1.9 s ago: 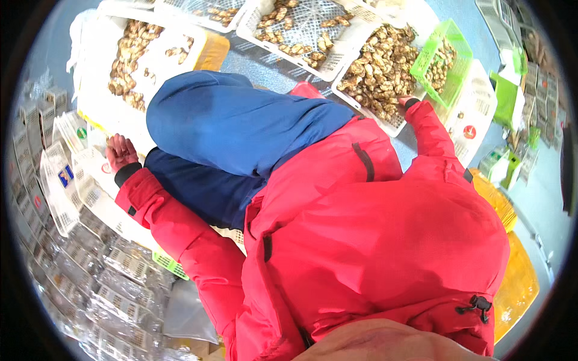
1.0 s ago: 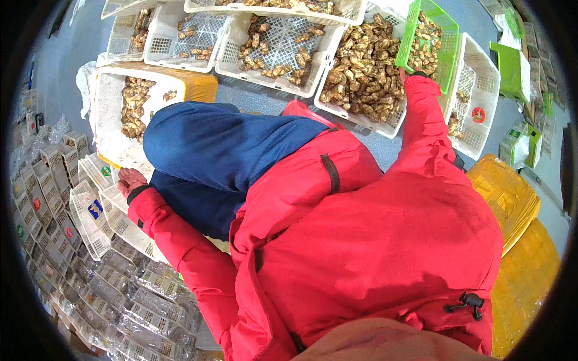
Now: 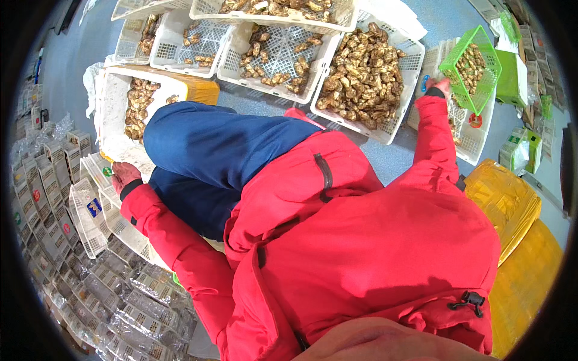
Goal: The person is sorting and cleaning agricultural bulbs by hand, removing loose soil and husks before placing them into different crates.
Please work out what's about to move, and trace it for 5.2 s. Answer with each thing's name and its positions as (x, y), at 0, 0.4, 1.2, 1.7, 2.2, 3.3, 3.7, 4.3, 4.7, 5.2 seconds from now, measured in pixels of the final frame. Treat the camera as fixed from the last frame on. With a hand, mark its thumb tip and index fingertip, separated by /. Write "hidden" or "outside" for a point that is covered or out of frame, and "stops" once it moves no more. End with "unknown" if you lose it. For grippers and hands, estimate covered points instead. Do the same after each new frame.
left hand: (112, 179)/(111, 170) (106, 202)/(105, 192) (99, 214)/(99, 202) (102, 217)/(102, 206) (109, 214)/(109, 202) (107, 226)/(105, 214) (111, 220)/(108, 209) (126, 192)/(127, 180) (123, 202)/(128, 187) (118, 177)/(125, 163)
right hand: (431, 72)/(436, 75) (379, 78)/(370, 66) (390, 57)/(391, 45) (341, 48)/(339, 36) (353, 75)/(349, 61) (397, 59)/(400, 52) (313, 76)/(310, 70) (147, 94)/(147, 85) (161, 85)/(158, 76) (144, 86)/(148, 80)

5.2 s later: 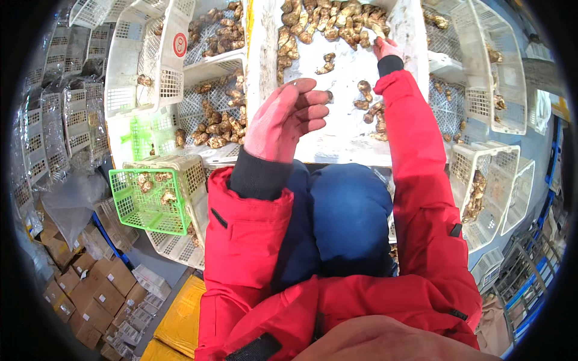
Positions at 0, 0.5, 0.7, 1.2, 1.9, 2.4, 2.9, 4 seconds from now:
pale-stemmed mushroom: (379, 32) (327, 85) (315, 96) (331, 87) hidden hidden hidden hidden
dark-capped mushroom: (318, 100) (318, 100) (318, 100) (318, 100) (318, 100) (325, 98) (335, 89) (429, 232)
left hand: (283, 90)/(305, 87) (314, 80)/(319, 74) (296, 78)/(311, 70) (316, 89)/(315, 73) (285, 79)/(304, 72) (272, 97)/(285, 84) (324, 101)/(328, 94) (289, 76)/(307, 73)
right hand: (373, 37)/(377, 37) (333, 96)/(338, 67) (356, 100)/(354, 76) (322, 101)/(323, 79) (470, 130)/(464, 119) (318, 95)/(319, 84) (350, 94)/(347, 54) (428, 231)/(430, 215)

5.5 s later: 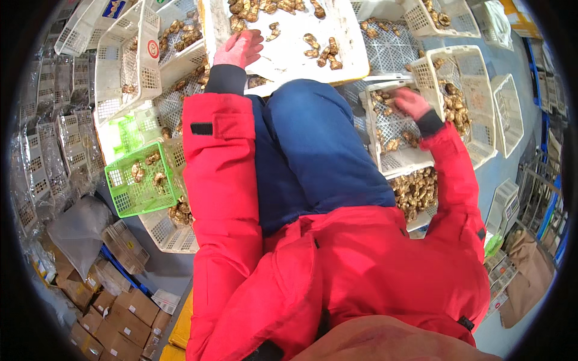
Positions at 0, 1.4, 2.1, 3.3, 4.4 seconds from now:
short brown mushroom: (311, 40) (412, 146) hidden hidden hidden
thick brown mushroom: hidden (311, 55) hidden (303, 34) (287, 33)
left hand: (244, 32)/(253, 33) (244, 33)/(252, 34) (252, 29)/(264, 31) (243, 33)/(253, 34) (272, 33)/(287, 45)
right hand: (395, 105)/(388, 96) (409, 159)/(407, 140) (313, 58)/(313, 54) (309, 25)/(294, 20) (281, 24)/(268, 10)

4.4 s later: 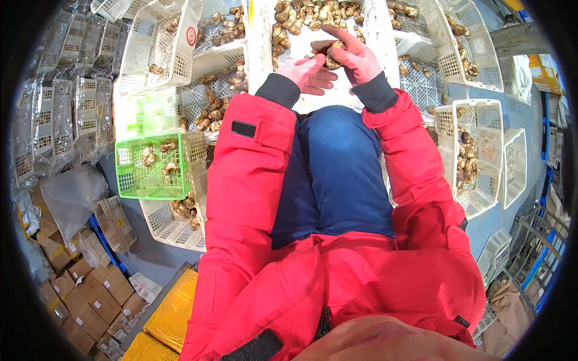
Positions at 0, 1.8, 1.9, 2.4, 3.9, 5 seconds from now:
thick brown mushroom: (333, 57) (321, 44) (325, 45) (334, 48) hidden hidden
mottled tan mushroom: hidden hidden hidden hidden (299, 79) (314, 40)
left hand: (322, 55)/(331, 68) (323, 57)/(312, 40) (324, 57)/(313, 39) (289, 42)/(292, 38) (244, 41)/(256, 38) (297, 46)/(307, 51)
right hand: (334, 49)/(323, 30) (333, 37)/(326, 23) (333, 37)/(326, 23) (348, 41)/(335, 26) (296, 70)/(294, 65) (327, 34)/(313, 15)

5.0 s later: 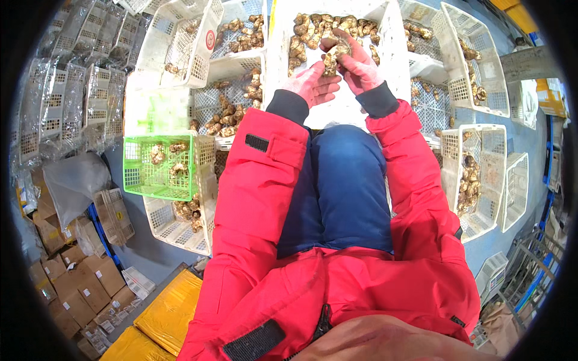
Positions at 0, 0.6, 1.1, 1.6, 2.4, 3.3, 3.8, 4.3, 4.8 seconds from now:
mottled tan mushroom: (333, 57) (411, 167) hidden hidden hidden hidden hidden hidden hidden
slender brown mushroom: hidden (369, 105) (369, 105) (363, 109) (339, 57) (252, 91) (244, 267) hidden hidden
left hand: (319, 62)/(327, 68) (301, 57)/(309, 57) (301, 56)/(307, 56) (310, 55)/(317, 58) (333, 74)/(333, 68) (249, 85)/(259, 82) (251, 262)/(254, 263) (254, 249)/(257, 249) (247, 245)/(246, 246)
right hand: (349, 55)/(336, 34) (414, 172)/(410, 165) (389, 118)/(385, 109) (361, 109)/(359, 104) (344, 63)/(342, 38) (374, 78)/(373, 76) (380, 106)/(383, 100) stops

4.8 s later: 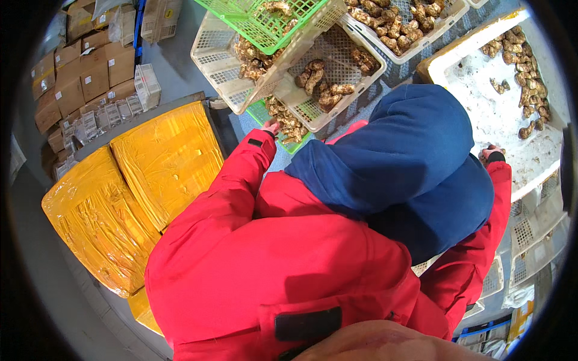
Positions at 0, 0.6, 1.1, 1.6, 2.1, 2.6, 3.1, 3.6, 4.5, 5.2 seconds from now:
large round-capped mushroom: hidden hidden hidden (212, 122) (301, 27) (531, 105) (536, 101) (539, 132) hidden hidden
small dark-capped mushroom: hidden hidden hidden hidden (542, 166) (547, 183) (539, 164) hidden hidden hidden
left hand: (280, 121)/(277, 119) (283, 111)/(279, 109) (272, 122)/(269, 121) (207, 135)/(210, 130) (293, 30)/(307, 18) (532, 115)/(528, 118) (534, 117)/(529, 112) (512, 140)/(531, 110) (528, 106)/(525, 93) (531, 119)/(523, 109)
right hand: (484, 151)/(489, 149) (484, 160)/(489, 159) (480, 151)/(482, 154) (486, 129)/(487, 127) (538, 170)/(550, 164) (536, 193)/(550, 185) (542, 178)/(549, 161) (530, 149)/(547, 131) (399, 259)/(407, 253) (491, 118)/(495, 117)

